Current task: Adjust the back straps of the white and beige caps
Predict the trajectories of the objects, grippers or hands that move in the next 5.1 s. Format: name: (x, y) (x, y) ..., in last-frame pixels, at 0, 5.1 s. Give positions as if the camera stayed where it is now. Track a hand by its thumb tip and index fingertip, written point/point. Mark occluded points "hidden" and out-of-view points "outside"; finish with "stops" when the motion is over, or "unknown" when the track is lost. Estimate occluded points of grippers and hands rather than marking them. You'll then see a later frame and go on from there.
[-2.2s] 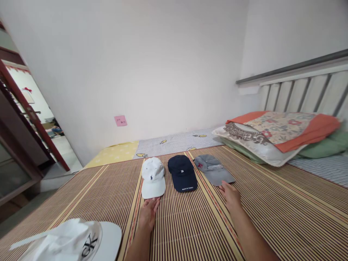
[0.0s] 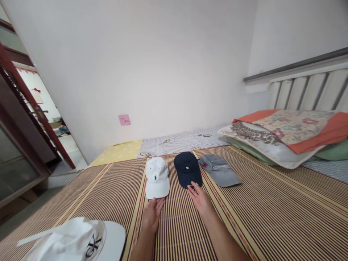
white CK logo cap: (78, 242) (142, 246)
left hand: (156, 197)/(157, 192) (113, 233)/(111, 218)

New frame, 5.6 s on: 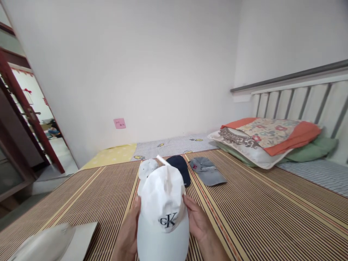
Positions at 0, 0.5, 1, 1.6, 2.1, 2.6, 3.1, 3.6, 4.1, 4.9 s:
white CK logo cap: (163, 212) (166, 218) (166, 225) (174, 232) (173, 236) (172, 236) (174, 245) (176, 243) (165, 245) (165, 245)
left hand: (146, 199)/(147, 187) (139, 209)/(147, 199) (139, 213)/(142, 201) (144, 211)/(147, 203) (145, 212)/(145, 204) (150, 213)/(150, 206) (158, 217)/(155, 223) (159, 219)/(156, 227) (152, 224)/(154, 231) (155, 225)/(156, 231)
right hand: (182, 194)/(178, 191) (186, 200)/(178, 200) (201, 207)/(182, 208) (202, 202)/(184, 204) (192, 204)/(186, 201) (192, 211)/(187, 209) (194, 214)/(193, 213) (203, 204)/(196, 187) (181, 216)/(185, 222) (178, 227)/(176, 227)

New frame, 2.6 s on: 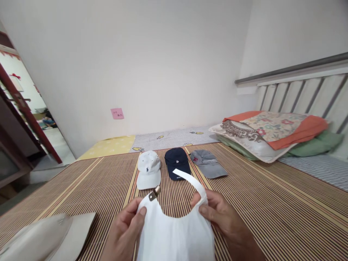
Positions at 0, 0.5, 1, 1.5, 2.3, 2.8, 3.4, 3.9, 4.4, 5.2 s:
white CK logo cap: (175, 234) (178, 245) (181, 244) (168, 245) (168, 245) (178, 247) (182, 249) (186, 249) (182, 250) (183, 249)
left hand: (151, 209)/(150, 201) (160, 214)/(156, 219) (161, 216)/(158, 223) (154, 221)/(155, 228) (157, 223)/(158, 227) (169, 220)/(169, 237) (172, 226)/(167, 231) unknown
right hand: (198, 207)/(191, 205) (202, 212)/(199, 209) (213, 201)/(203, 181) (186, 214)/(191, 219) (183, 225)/(181, 225) (179, 230)/(177, 229) (190, 228)/(196, 238) (188, 226)/(196, 237) (182, 226)/(191, 237) (182, 226)/(183, 230)

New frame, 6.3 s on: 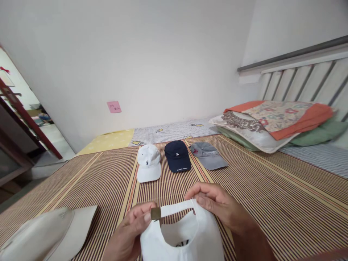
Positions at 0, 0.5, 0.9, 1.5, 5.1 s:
white CK logo cap: (181, 236) (185, 240) (178, 245) (179, 246) (178, 205)
left hand: (152, 211)/(153, 227) (164, 215)/(163, 226) (171, 220)/(175, 222) (175, 226)/(173, 217) (142, 193)/(167, 183)
right hand: (193, 197)/(187, 203) (187, 205)/(180, 202) (179, 223)/(173, 212) (176, 219)/(174, 220) (202, 170)/(186, 166)

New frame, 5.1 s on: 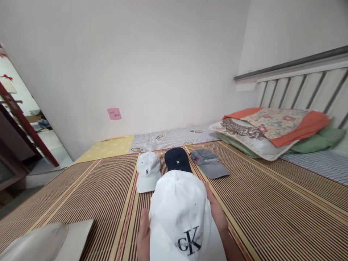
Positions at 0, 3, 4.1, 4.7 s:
white CK logo cap: (181, 220) (179, 217) (174, 217) (178, 224)
left hand: (142, 206)/(169, 195) (152, 200)/(163, 194) (147, 203)/(152, 190) (140, 203)/(151, 196)

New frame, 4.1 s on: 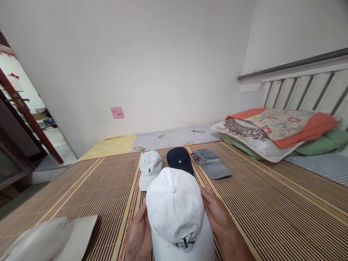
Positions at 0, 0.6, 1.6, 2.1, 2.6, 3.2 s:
white CK logo cap: (177, 215) (181, 221) (198, 212) (218, 209) (222, 204) (227, 211)
left hand: (151, 200)/(156, 188) (144, 201)/(155, 194) (163, 203)/(173, 200) (201, 222)/(201, 227) (210, 218)/(204, 215) (209, 218)/(205, 216)
right hand: (197, 185)/(191, 182) (201, 191)/(196, 189) (215, 182)/(210, 179) (234, 182)/(229, 178) (236, 178)/(229, 178) (241, 185)/(234, 188)

